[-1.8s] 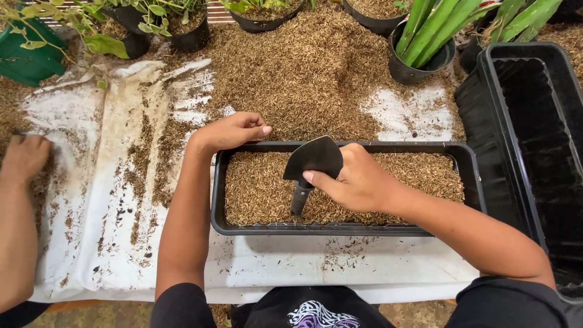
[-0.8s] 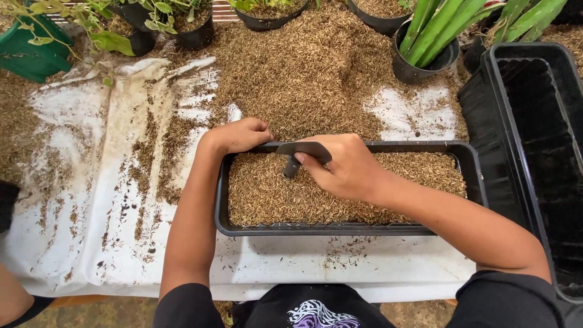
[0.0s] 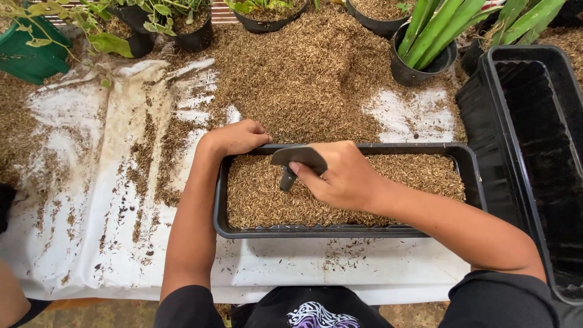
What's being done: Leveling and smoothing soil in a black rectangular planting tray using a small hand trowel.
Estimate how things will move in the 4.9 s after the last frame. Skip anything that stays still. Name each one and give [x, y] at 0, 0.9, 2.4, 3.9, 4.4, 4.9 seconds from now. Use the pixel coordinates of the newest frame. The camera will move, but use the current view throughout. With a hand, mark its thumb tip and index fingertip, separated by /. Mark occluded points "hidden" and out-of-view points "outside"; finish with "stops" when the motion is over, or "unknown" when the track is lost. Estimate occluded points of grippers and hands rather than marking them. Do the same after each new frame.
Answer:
black hand trowel: [295, 161] [296, 201] [324, 175] [310, 147] [362, 148] [371, 169]
right hand: [295, 162]/[294, 174] [295, 200]/[283, 203] [322, 173]/[315, 180] [305, 144]/[315, 160] [362, 144]/[353, 152] [369, 169]/[364, 177]

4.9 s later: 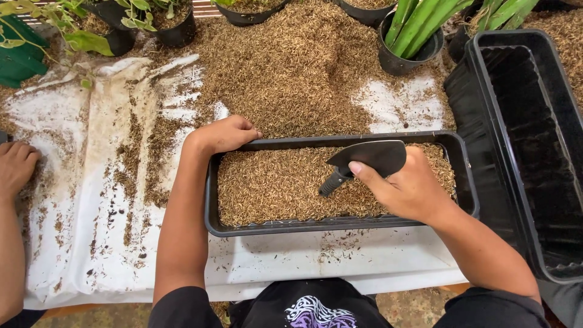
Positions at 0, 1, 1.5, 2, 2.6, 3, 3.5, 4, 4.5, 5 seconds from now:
black hand trowel: [361, 160] [346, 151] [331, 135] [375, 131] [373, 169] [360, 141] [358, 130] [390, 125] [374, 159] [358, 141]
black rectangular planting tray filled with soil: [340, 184] [340, 184] [340, 184] [340, 184] [340, 184] [340, 184] [343, 185] [328, 182] stops
left hand: [255, 139]/[250, 151] [255, 138]/[251, 151] [255, 138]/[250, 150] [255, 138]/[249, 150] [254, 138]/[248, 150] [254, 138]/[250, 150] [261, 137]/[247, 150] [251, 140]/[232, 148] [277, 122]/[262, 137] [298, 131]/[290, 138]
right hand: [359, 161]/[354, 169] [346, 155]/[340, 157] [329, 133]/[319, 132] [379, 137]/[374, 141] [376, 174]/[366, 182] [357, 139]/[356, 149] [355, 129]/[353, 139] [392, 131]/[386, 135] [376, 163]/[368, 163] [358, 143]/[354, 150]

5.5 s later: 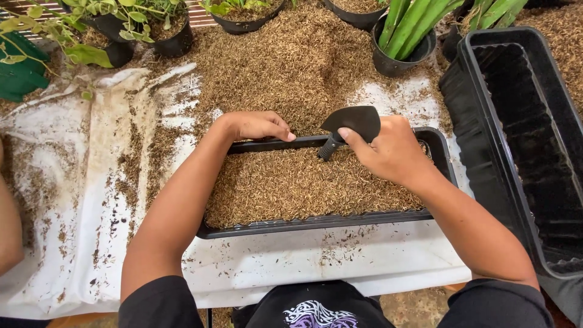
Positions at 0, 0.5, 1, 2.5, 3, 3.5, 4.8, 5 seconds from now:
black hand trowel: [346, 127] [358, 162] [390, 139] [378, 138] [387, 131] [421, 174] [382, 165] [382, 174]
right hand: [348, 127]/[358, 147] [358, 167]/[354, 169] [391, 147]/[390, 150] [377, 139]/[380, 154] [385, 132]/[393, 152] [415, 176]/[416, 175] [382, 165]/[387, 176] [382, 172]/[383, 183]

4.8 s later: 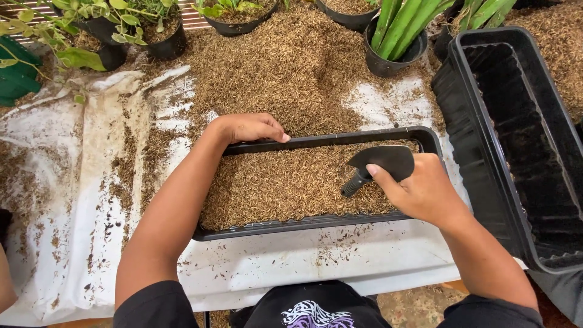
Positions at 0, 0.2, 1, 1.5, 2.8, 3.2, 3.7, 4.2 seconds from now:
black hand trowel: [376, 164] [377, 174] [420, 181] [433, 132] [421, 143] [431, 129] [462, 127] [483, 153]
right hand: [376, 164]/[381, 175] [376, 172]/[378, 183] [418, 185]/[412, 182] [429, 129]/[435, 146] [417, 143]/[420, 156] [429, 132]/[430, 134] [460, 128]/[464, 147] [475, 151]/[480, 160]

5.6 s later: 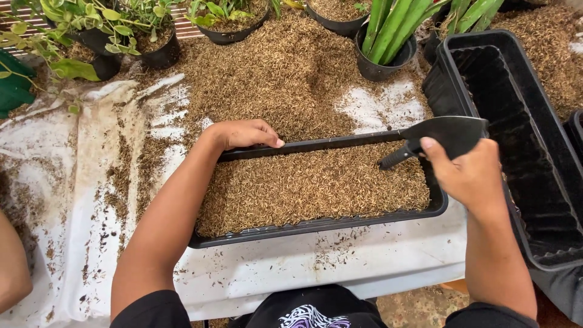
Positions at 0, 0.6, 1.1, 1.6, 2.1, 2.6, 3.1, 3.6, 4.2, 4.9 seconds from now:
black hand trowel: [434, 138] [446, 123] [467, 129] [476, 149] [484, 171] [459, 181] [415, 172] [345, 71] [278, 81] [292, 86]
black rectangular planting tray filled with soil: [318, 189] [318, 189] [318, 189] [318, 189] [318, 189] [318, 189] [318, 189] [318, 189] [318, 189] [364, 193]
left hand: [282, 143]/[268, 152] [283, 142]/[265, 148] [283, 142]/[271, 153] [283, 142]/[263, 147] [282, 143]/[267, 151] [282, 142]/[266, 150] [266, 94]/[256, 103] [204, 92]/[197, 100] [202, 124]/[205, 124] [265, 134]/[263, 132]
right hand: [428, 141]/[444, 164] [442, 126]/[454, 147] [463, 132]/[461, 151] [475, 151]/[471, 167] [478, 173]/[478, 190] [455, 184]/[456, 190] [413, 176]/[427, 192] [341, 74]/[347, 74] [271, 89]/[277, 73] [306, 155]/[305, 150]

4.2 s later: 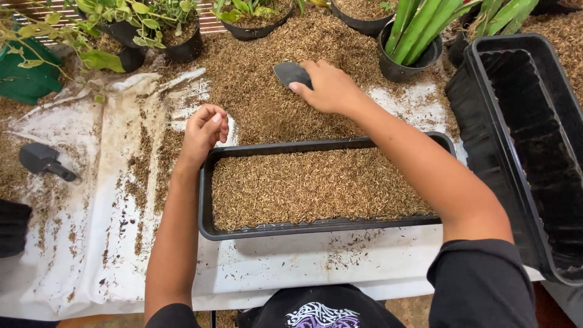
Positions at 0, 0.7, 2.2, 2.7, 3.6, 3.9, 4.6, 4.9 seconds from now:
black hand trowel: [299, 77] [313, 83] stops
black rectangular planting tray filled with soil: [330, 187] [381, 193] stops
left hand: [222, 117]/[225, 118] [284, 129]/[282, 127] [328, 150]/[306, 155] stops
right hand: [292, 86]/[298, 70] [326, 153]/[324, 148] [306, 205]/[304, 202] [307, 204]/[301, 199] [307, 204]/[296, 197] [306, 201]/[297, 192] [307, 203]/[300, 197] [306, 205]/[301, 201]

